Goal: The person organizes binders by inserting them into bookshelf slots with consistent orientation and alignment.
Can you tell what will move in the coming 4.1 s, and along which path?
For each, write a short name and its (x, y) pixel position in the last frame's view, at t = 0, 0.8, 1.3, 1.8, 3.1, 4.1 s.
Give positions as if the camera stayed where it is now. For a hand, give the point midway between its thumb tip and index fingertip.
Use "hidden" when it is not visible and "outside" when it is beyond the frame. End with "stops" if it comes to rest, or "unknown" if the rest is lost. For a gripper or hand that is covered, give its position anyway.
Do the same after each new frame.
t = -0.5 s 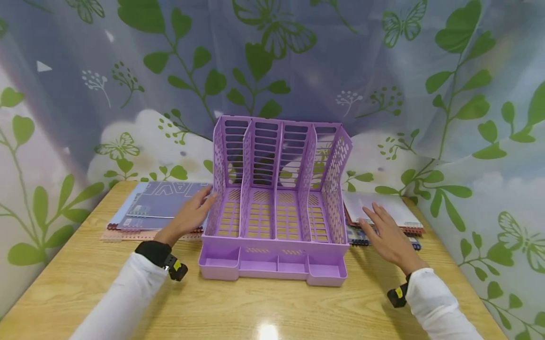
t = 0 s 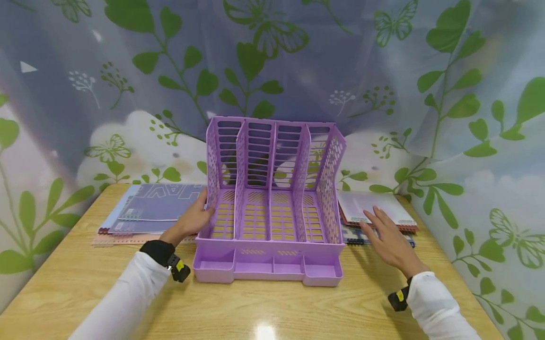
small white translucent notebook: (375, 205) (373, 208) (372, 209) (372, 209) (379, 191) (386, 181)

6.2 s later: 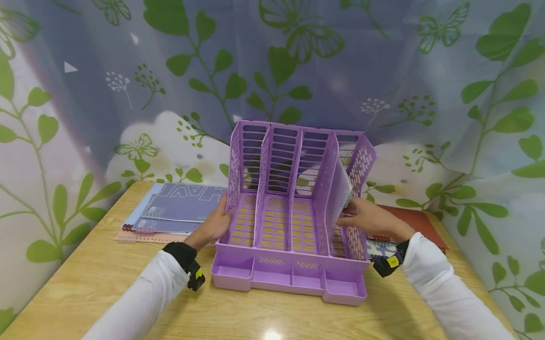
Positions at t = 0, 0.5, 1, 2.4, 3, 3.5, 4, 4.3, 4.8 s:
small white translucent notebook: (338, 196) (350, 198) stops
red spiral notebook: (412, 225) (412, 225) (412, 225) hidden (418, 201) (436, 217) (419, 204) (397, 181) (354, 168)
right hand: (332, 208) (383, 214) (395, 231) unknown

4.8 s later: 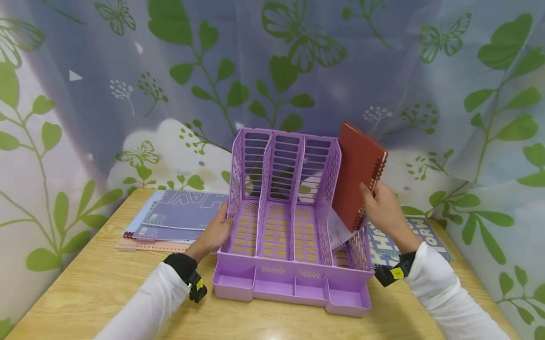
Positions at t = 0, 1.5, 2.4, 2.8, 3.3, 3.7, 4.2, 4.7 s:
red spiral notebook: (358, 176) (353, 203) stops
lettered notebook with light blue rings: (413, 236) (413, 236) (413, 236) (403, 236) (402, 228) (398, 223) (400, 217) (441, 235)
right hand: (355, 182) (351, 213) (405, 245) (399, 243) (392, 236) (397, 233) (410, 225) (450, 242)

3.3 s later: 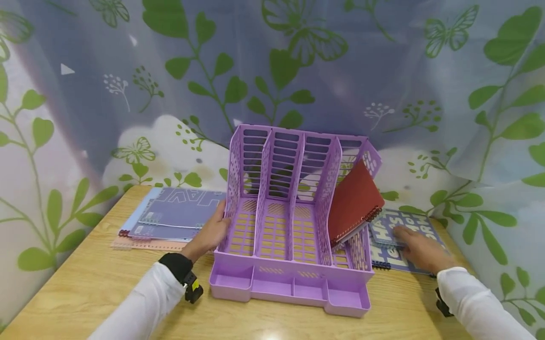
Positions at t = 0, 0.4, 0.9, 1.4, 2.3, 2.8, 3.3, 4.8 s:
lettered notebook with light blue rings: (404, 229) (400, 224) (402, 217) (444, 237) (413, 240) (350, 186) (325, 172) (302, 202)
right hand: (392, 235) (397, 232) (411, 224) (452, 243) (412, 236) (361, 195) (334, 178) (299, 211)

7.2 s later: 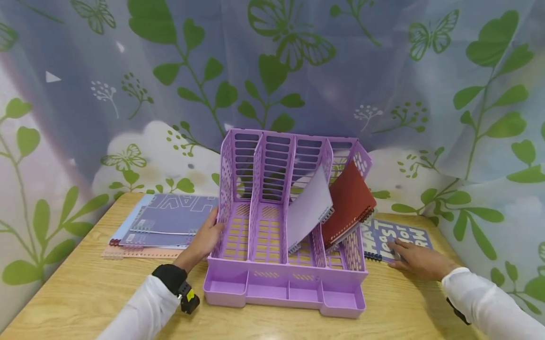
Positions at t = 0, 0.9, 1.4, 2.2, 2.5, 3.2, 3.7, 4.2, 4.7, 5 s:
lettered notebook with dark blue rings: (396, 241) (394, 232) (396, 224) (400, 224) (426, 234) (418, 243) (364, 211) (337, 170) (304, 172) (296, 196)
right hand: (383, 249) (380, 243) (387, 231) (409, 233) (430, 240) (416, 242) (368, 220) (339, 180) (298, 188) (284, 197)

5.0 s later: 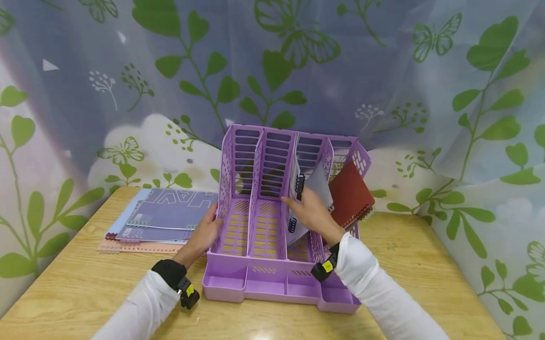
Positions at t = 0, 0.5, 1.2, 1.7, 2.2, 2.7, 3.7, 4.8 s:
lettered notebook with dark blue rings: (295, 194) (293, 202) (308, 201) stops
left hand: (224, 206) (223, 206) (224, 206) (225, 207) (225, 206) (195, 208) (165, 214) (166, 201)
right hand: (284, 194) (283, 215) (303, 232) (353, 234) (342, 222) (346, 224) stops

